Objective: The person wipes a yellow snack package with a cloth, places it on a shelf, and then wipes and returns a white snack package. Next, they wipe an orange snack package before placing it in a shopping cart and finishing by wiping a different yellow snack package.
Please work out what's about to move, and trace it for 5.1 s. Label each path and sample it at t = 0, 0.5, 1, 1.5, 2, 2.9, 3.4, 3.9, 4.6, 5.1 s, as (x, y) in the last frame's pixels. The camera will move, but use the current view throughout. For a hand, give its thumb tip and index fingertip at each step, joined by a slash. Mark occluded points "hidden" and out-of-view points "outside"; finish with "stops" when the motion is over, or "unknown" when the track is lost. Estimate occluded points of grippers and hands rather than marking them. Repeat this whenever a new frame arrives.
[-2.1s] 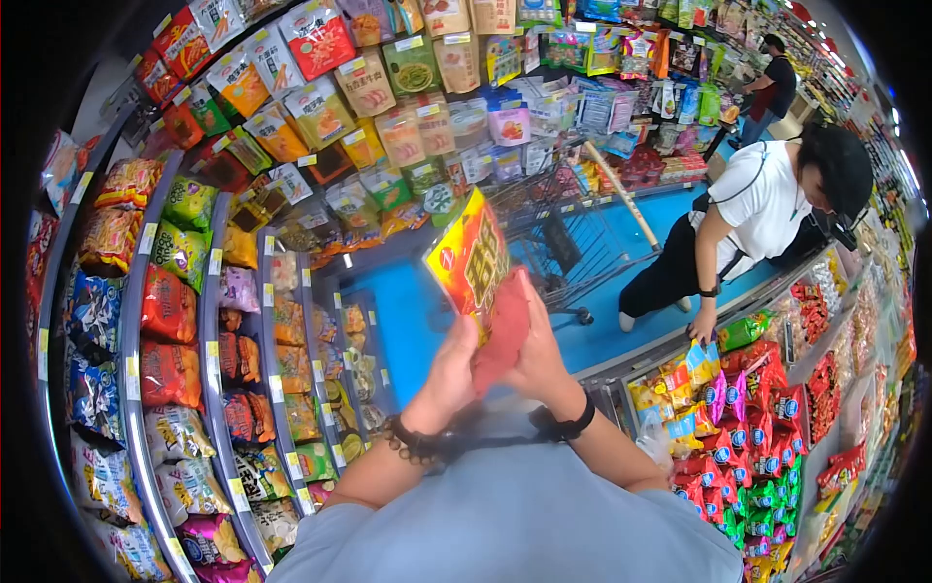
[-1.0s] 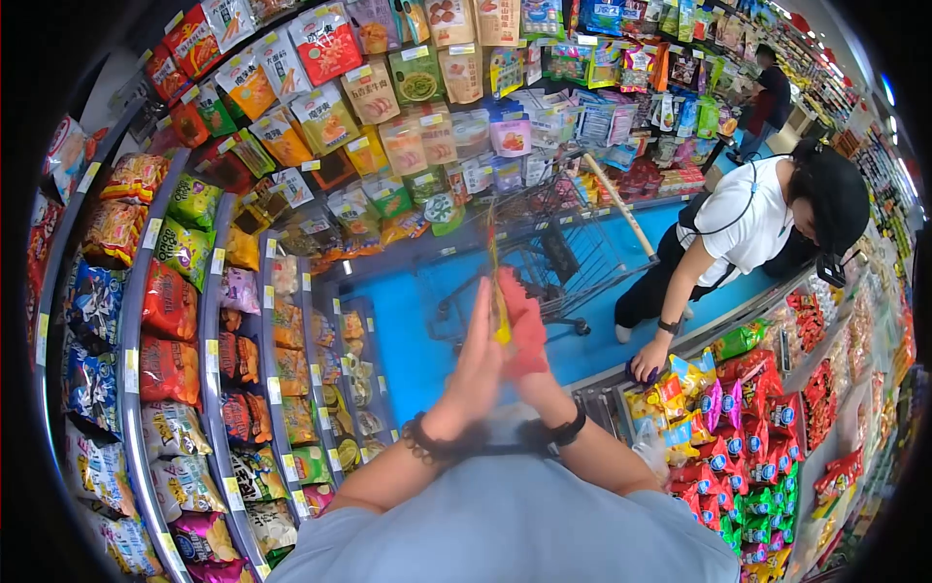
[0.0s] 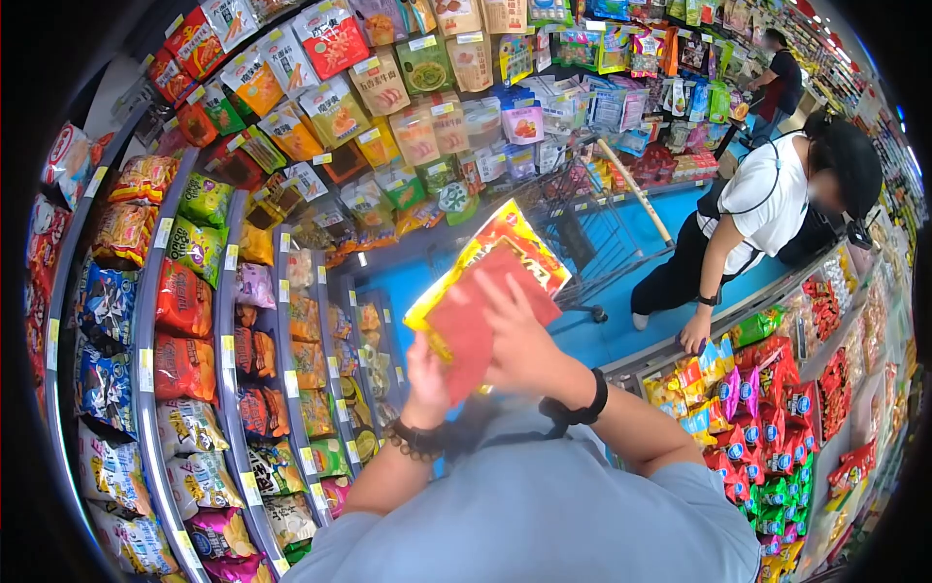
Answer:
yellow snack package: (488, 270) (494, 264) (495, 262) (530, 289) (536, 286) (371, 280) (336, 266) (318, 249) (321, 220) (291, 212)
red cloth: (484, 313) (486, 312) (503, 302) (587, 335) (595, 292) (435, 273) (490, 299) (478, 305) stops
left hand: (420, 327)/(457, 299) (422, 317)/(466, 297) (445, 301)/(485, 279) (477, 302)/(513, 280) (482, 321)/(480, 294) (324, 254)/(326, 255) (300, 239)/(306, 241) (311, 222)/(315, 224) (257, 213)/(253, 209) (245, 227)/(246, 223)
right hand: (473, 361)/(449, 324) (468, 357)/(455, 309) (480, 342)/(484, 288) (620, 302)/(592, 292) (578, 276)/(588, 262) (405, 271)/(401, 262) (477, 298)/(478, 296) (449, 302)/(451, 293) (323, 201)/(328, 202) (290, 202)/(294, 204)

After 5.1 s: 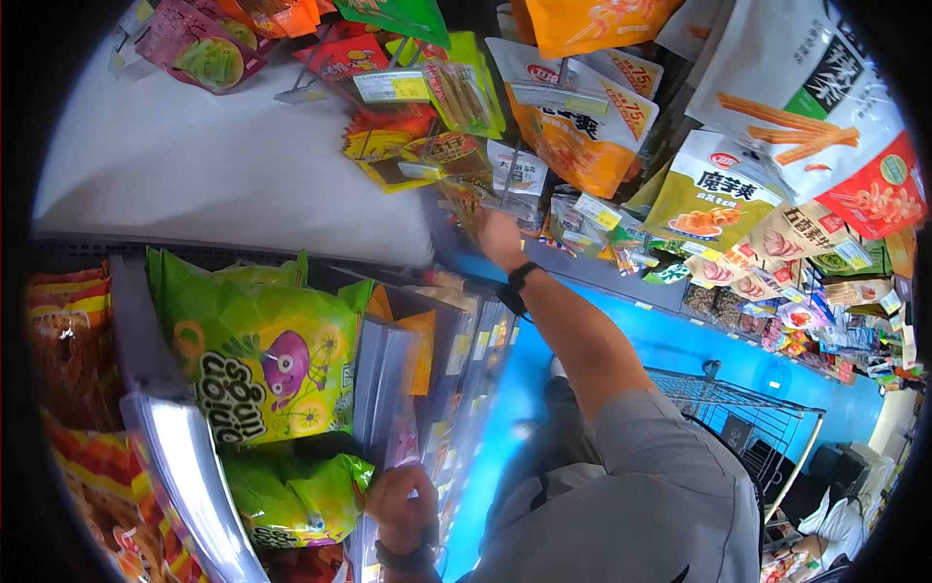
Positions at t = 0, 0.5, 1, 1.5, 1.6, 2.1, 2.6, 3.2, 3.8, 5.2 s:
yellow snack package: (463, 201) (444, 155) (442, 156) (450, 160) stops
red cloth: (624, 495) (624, 495) (624, 495) (624, 495) (624, 495) (624, 495) (624, 495) (624, 495) (616, 490) (533, 192)
white snack package: (515, 169) (515, 169) (515, 169) (514, 167) (514, 169) (509, 222) (557, 327) (533, 547) (524, 543) hidden
left hand: (416, 472)/(421, 475) (427, 481)/(424, 471) (424, 479)/(424, 470) (424, 475)/(423, 469) (424, 474)/(424, 469) (423, 471)/(427, 469) (456, 499)/(451, 492) (521, 557)/(514, 552) (511, 548)/(510, 542) (528, 300)/(524, 265)
right hand: (478, 214)/(482, 216) (456, 172)/(456, 174) (458, 166)/(464, 174) (527, 171)/(537, 179) (524, 172)/(535, 177) (527, 230)/(533, 237) (576, 349)/(578, 347) (560, 544)/(565, 531) (621, 495)/(625, 490) (528, 192)/(526, 186)

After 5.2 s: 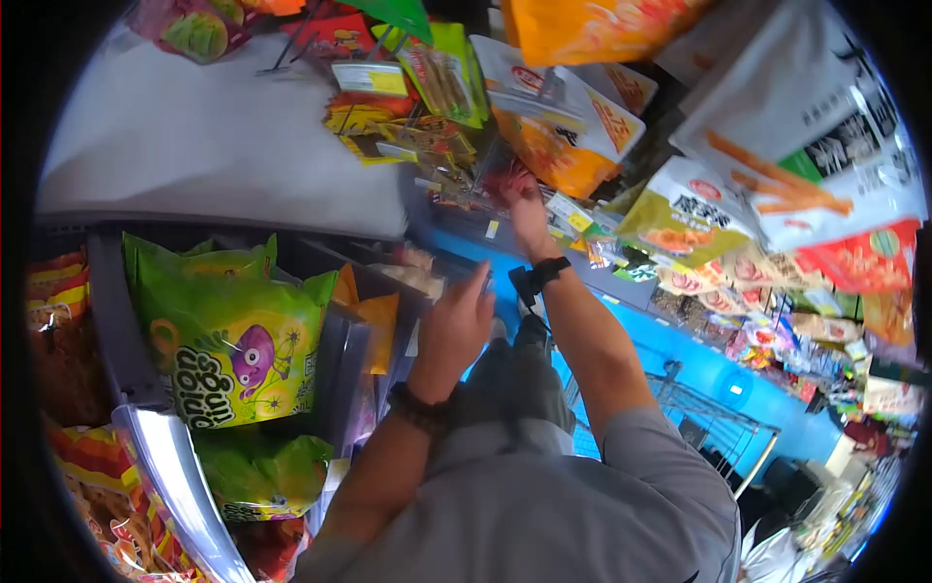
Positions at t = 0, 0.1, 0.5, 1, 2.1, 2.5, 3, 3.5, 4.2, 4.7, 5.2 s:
red cloth: (508, 185) (505, 171) (495, 165) (507, 178) (485, 152) (508, 107) hidden hidden (505, 208) (584, 340) (635, 504)
white snack package: hidden hidden hidden hidden hidden hidden hidden hidden hidden (515, 315) (546, 457)
left hand: (488, 298)/(487, 264) (478, 279)/(475, 234) (474, 224)/(474, 189) (477, 227)/(478, 193) (479, 224)/(481, 194) (477, 226)/(479, 195) (475, 234)/(479, 197) (483, 232)/(483, 199) (478, 235)/(482, 194) (536, 294)/(509, 263) (552, 440)/(557, 420)
right hand: (504, 185)/(502, 178) (500, 180)/(499, 173) (492, 183)/(492, 190) (519, 174)/(516, 173) (490, 165)/(482, 163) (511, 113)/(500, 107) (518, 90)/(511, 88) (510, 130)/(504, 130) (516, 202)/(510, 190) (603, 320)/(588, 302) (662, 493)/(654, 448)

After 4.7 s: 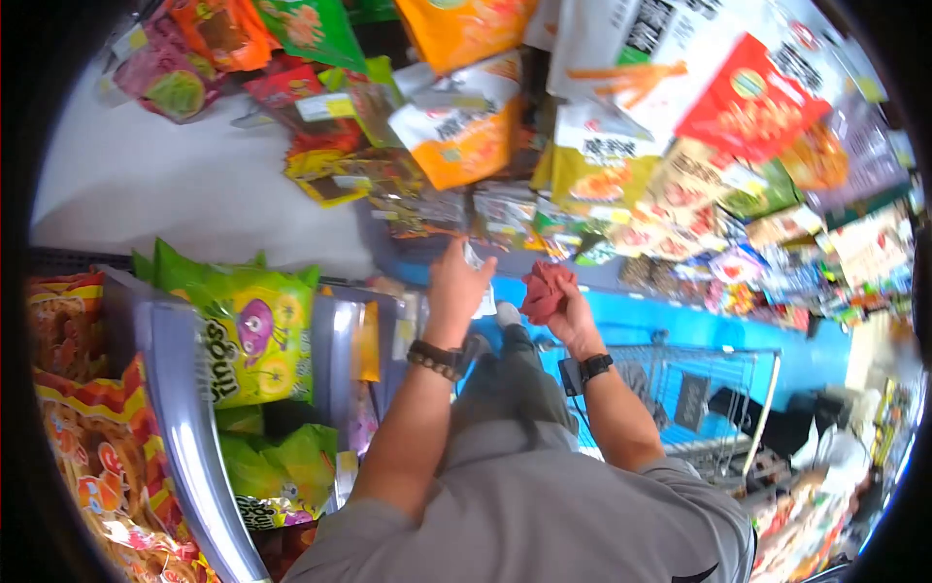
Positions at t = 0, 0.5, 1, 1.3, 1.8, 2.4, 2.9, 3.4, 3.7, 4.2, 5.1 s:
red cloth: (546, 291) (629, 389) (648, 556) outside outside outside outside (698, 552) (713, 554) (711, 567) (733, 558)
white snack package: (479, 284) (540, 394) (562, 544) outside hidden hidden outside outside outside (694, 577) (694, 578)
left hand: (492, 260)/(463, 241) (538, 370)/(537, 352) (545, 545)/(572, 513) outside outside outside outside outside outside outside/(699, 573) outside/(695, 571)
right hand: (560, 275)/(544, 266) (666, 400)/(640, 359) (673, 573)/(659, 535) outside outside outside outside (687, 565)/(693, 544) (708, 557)/(713, 548) (719, 565)/(725, 549) (732, 559)/(734, 553)

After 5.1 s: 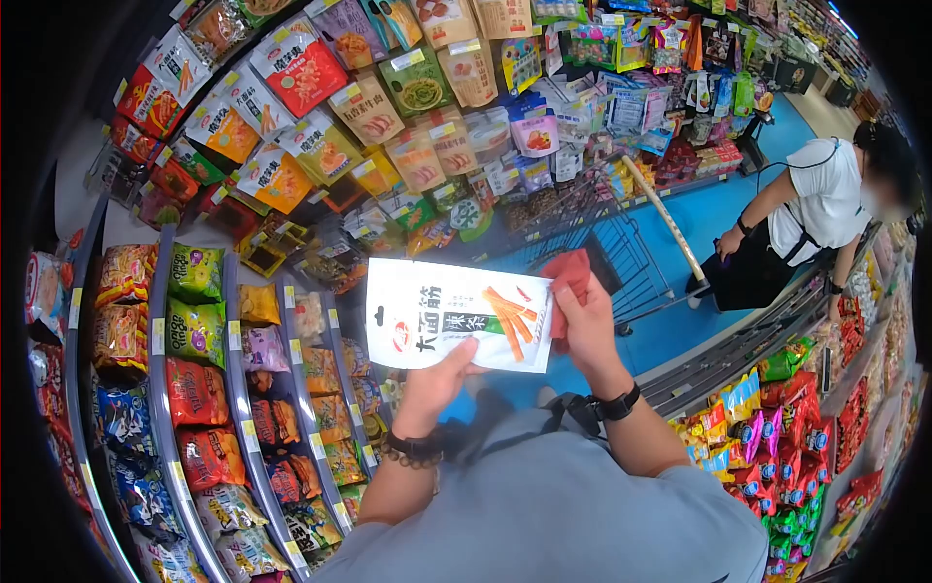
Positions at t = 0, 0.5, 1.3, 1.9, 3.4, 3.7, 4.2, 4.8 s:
red cloth: (568, 284) (562, 301) (557, 311) (515, 312) (535, 325) (523, 331) (614, 333) (528, 317)
white snack package: (460, 315) (453, 304) (509, 292) (469, 338) (490, 339) (490, 335) (534, 304) (506, 311)
left hand: (471, 343)/(470, 312) (458, 327)/(453, 295) (521, 331)/(479, 273) (423, 331)/(483, 285) (472, 340)/(508, 318) (481, 342)/(509, 321) (470, 323)/(434, 286) (539, 361)/(515, 293)
right hand: (556, 283)/(551, 273) (549, 306)/(548, 275) (530, 330)/(517, 290) (492, 369)/(499, 317) (524, 319)/(525, 276) (514, 336)/(525, 279) (595, 290)/(544, 279) (506, 318)/(500, 272)

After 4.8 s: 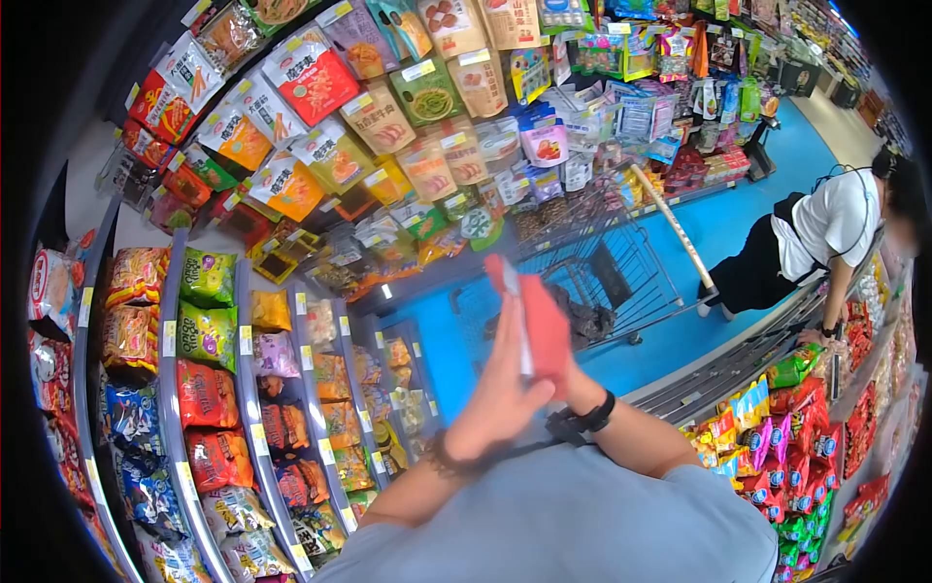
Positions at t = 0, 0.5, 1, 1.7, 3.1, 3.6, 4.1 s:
red cloth: (539, 324) (553, 331) (557, 310) (505, 300) (468, 342) (475, 362) (471, 368)
white snack package: (517, 318) (469, 295) (479, 298) (342, 256) (312, 235) stops
left hand: (549, 366)/(525, 300) (445, 315)/(461, 280) (432, 309)/(430, 307) (335, 253)/(334, 252) (303, 239)/(302, 238) stops
right hand: (517, 325)/(511, 280) (532, 309)/(507, 295) (550, 306)/(550, 295) (506, 291)/(510, 283) (468, 334)/(469, 336) (480, 358)/(481, 360) (470, 351)/(480, 366)

